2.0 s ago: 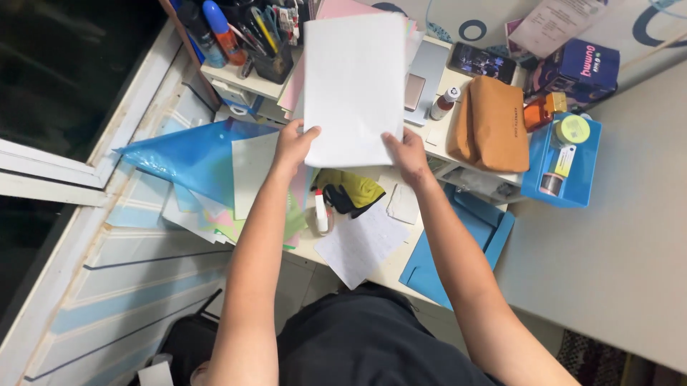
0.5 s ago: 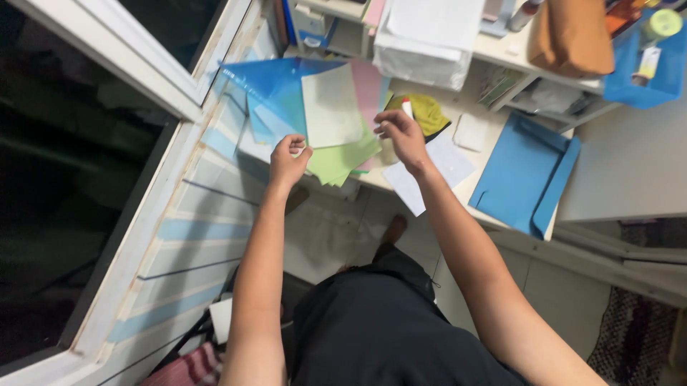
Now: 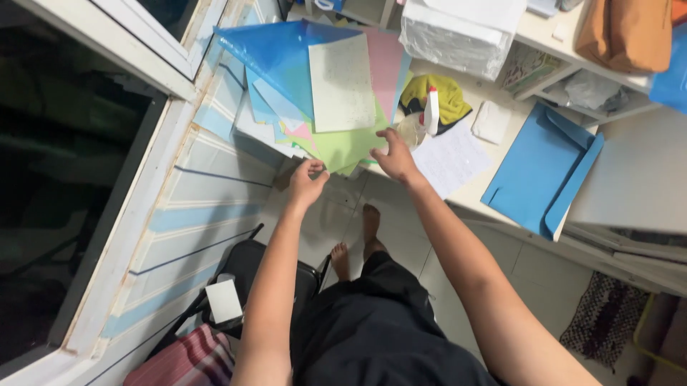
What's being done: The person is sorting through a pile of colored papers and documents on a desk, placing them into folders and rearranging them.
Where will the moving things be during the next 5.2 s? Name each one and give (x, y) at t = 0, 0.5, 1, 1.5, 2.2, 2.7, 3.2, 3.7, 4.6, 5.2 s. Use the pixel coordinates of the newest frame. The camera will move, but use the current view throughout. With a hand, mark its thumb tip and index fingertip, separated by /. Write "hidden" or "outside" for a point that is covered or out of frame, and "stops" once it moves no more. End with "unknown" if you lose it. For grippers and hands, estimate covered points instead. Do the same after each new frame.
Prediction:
large pink paper sheets: (385, 70) (386, 54) (380, 28) (380, 28) (380, 28) (383, 68) (445, 129) (533, 218) (579, 163) (542, 149)
light blue and yellow sheets: (404, 73) hidden hidden hidden (361, 46) outside (486, 24) (607, 131) (610, 117) (517, 169)
cream spiral notebook page: (342, 84) (342, 84) (335, 80) (332, 80) stops
left hand: (328, 175)/(322, 166) (371, 151)/(353, 128) (365, 120)/(353, 109) (360, 86)/(360, 80) (359, 66)/(359, 68) (363, 53)/(359, 52) (388, 131)/(384, 118) (470, 174)/(468, 157) (527, 141)/(527, 133) (531, 119)/(526, 116)
right hand: (372, 150)/(378, 133) (378, 113)/(387, 94) (370, 108)/(369, 102) (365, 111)/(362, 105) (364, 96)/(370, 61) (386, 59)/(384, 64) (468, 114)/(466, 122) (583, 215)/(576, 221) (604, 177)/(613, 166) (558, 171)/(574, 172)

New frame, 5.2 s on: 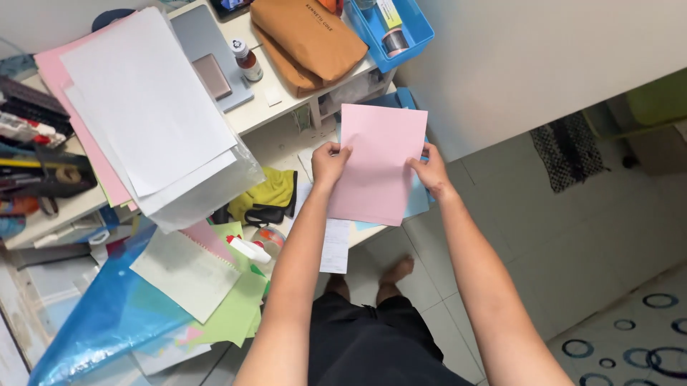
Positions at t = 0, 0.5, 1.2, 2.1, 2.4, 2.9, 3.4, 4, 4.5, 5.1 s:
large pink paper sheets: (378, 163) (383, 142) (243, 127) (138, 107) stops
light blue and yellow sheets: (416, 193) (416, 193) (416, 193) (416, 193) (416, 193) (416, 193) (380, 167) (386, 172) (389, 182) (384, 221)
left hand: (348, 149)/(344, 148) (347, 150)/(344, 152) (229, 220)/(202, 201) (190, 211)/(166, 191) (288, 226)/(282, 214) (363, 204)/(353, 185) (370, 189)/(355, 152) (365, 169)/(364, 166) (377, 175)/(366, 183) (372, 218)/(362, 215)
right hand: (408, 160)/(420, 144) (421, 185)/(424, 169) (307, 161)/(305, 154) (223, 143)/(231, 125) (314, 171)/(321, 151) (397, 206)/(407, 187) (390, 187)/(415, 162) (389, 190)/(419, 168) (390, 182)/(413, 170) (411, 234)/(415, 217)

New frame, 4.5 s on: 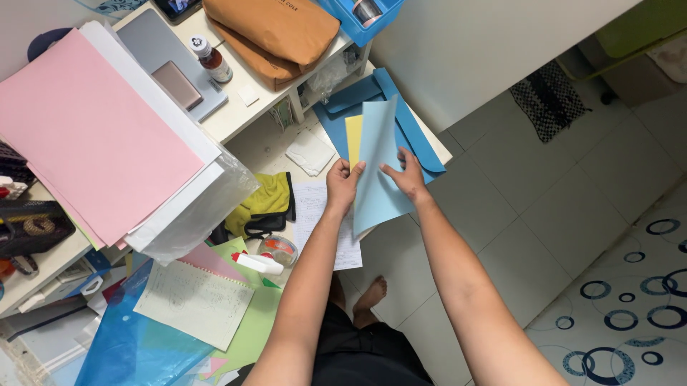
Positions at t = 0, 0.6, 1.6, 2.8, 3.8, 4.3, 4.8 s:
light blue and yellow sheets: (378, 166) (386, 220) (188, 199) (121, 130) (132, 168) stops
white handwritten sheet: (331, 225) (331, 225) (331, 225) (331, 225) (331, 225) (331, 225) (319, 210)
left hand: (364, 162)/(355, 172) (368, 207)/(358, 205) (138, 224)/(106, 210) (98, 174)/(43, 154) (182, 157)/(160, 142) (309, 224)/(304, 211) (357, 239)/(329, 221)
right hand: (378, 166)/(400, 149) (412, 215)/(412, 196) (273, 203)/(263, 188) (178, 125)/(157, 108) (182, 143)/(159, 126) (280, 203)/(274, 195) (358, 213)/(356, 195)

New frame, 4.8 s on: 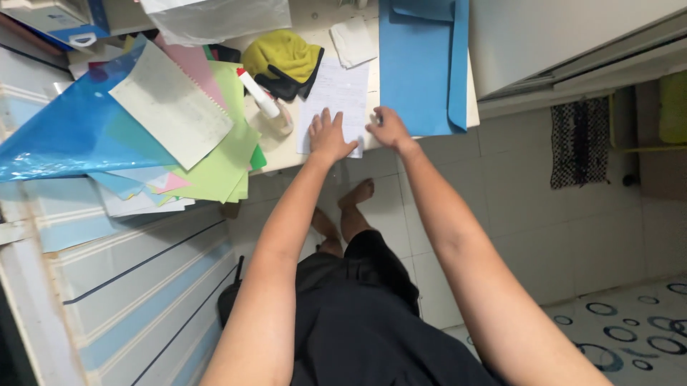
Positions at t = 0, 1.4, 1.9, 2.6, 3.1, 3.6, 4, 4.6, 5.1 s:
white handwritten sheet: (335, 102) (357, 85) outside outside stops
cream spiral notebook page: (172, 104) (172, 104) (172, 104) (172, 104) (172, 104) (181, 109) (182, 97) (188, 100) (161, 92)
bunch of green and pastel papers: (218, 166) (218, 166) (218, 166) (218, 166) (218, 166) (239, 167) (242, 157) (240, 163) (227, 161)
left hand: (356, 144)/(339, 115) (307, 87)/(306, 91) outside outside (160, 126)/(141, 120) (209, 157)/(187, 155) (219, 147)/(197, 142) (210, 151)/(191, 154) (197, 139)/(190, 134)
right hand: (368, 126)/(374, 110) (394, 74)/(395, 65) outside outside (162, 115)/(145, 92) (230, 137)/(233, 108) (210, 113)/(222, 93) (220, 125)/(229, 91) (196, 137)/(193, 122)

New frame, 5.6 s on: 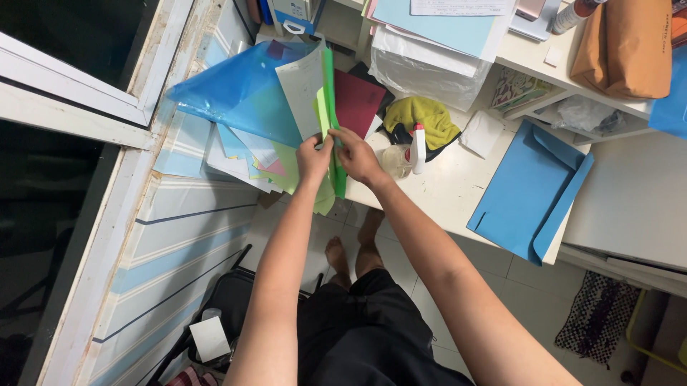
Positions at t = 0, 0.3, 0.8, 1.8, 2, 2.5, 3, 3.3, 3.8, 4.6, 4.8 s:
bunch of green and pastel papers: (325, 172) (328, 155) (315, 176) (298, 173) (306, 171) stops
dark red paper folder: (357, 102) (379, 103) (364, 101) (464, 127) (506, 162) (507, 274) outside outside (541, 234) (587, 182) (623, 159)
left hand: (329, 136)/(325, 132) (326, 142)/(317, 137) (345, 152)/(334, 136) (356, 147)/(347, 143) (420, 189)/(425, 196) (469, 255)/(461, 248) (543, 363)/(502, 360) (542, 328)/(509, 330) (538, 230)/(533, 224) (589, 154)/(585, 146) (605, 125)/(600, 120)
right hand: (340, 150)/(330, 130) (361, 142)/(379, 126) (353, 133)/(362, 126) (529, 150)/(533, 143) (584, 190)/(584, 186) (506, 296)/(558, 276) outside/(561, 340) outside/(596, 330) (550, 230)/(613, 227) (633, 119)/(604, 121) (644, 118)/(622, 123)

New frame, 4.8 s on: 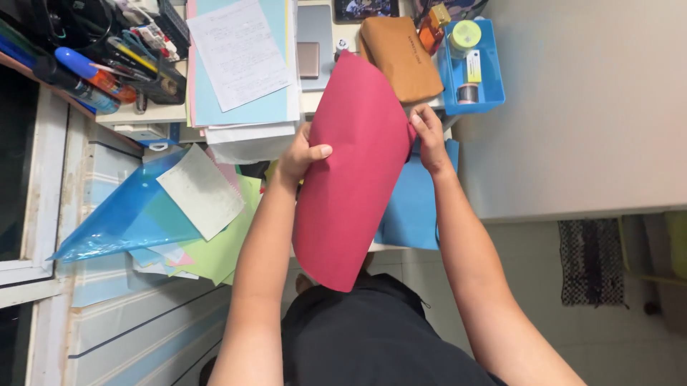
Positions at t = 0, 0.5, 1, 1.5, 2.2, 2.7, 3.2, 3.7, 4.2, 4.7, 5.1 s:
dark red paper folder: (351, 172) (396, 180) (361, 212) (366, 157) (410, 121) (397, 139) (396, 149) (390, 147) (389, 155) (358, 183) (359, 199)
left hand: (340, 148)/(338, 145) (369, 128)/(349, 83) (382, 182)/(385, 143) (363, 116)/(363, 119) (371, 84)/(354, 46) (402, 87)/(401, 65) (392, 85)/(393, 86) (384, 92)/(373, 105) (371, 87)/(363, 102) (335, 101)/(333, 118) (335, 163)/(334, 150)
right hand: (414, 114)/(411, 120) (473, 93)/(476, 98) (373, 105)/(376, 106) (398, 103)/(427, 79) (441, 98)/(466, 75) (400, 107)/(407, 77) (418, 119)/(404, 107) (408, 112)/(400, 96) (388, 130)/(401, 92) (346, 173)/(346, 141) (367, 191)/(378, 139)

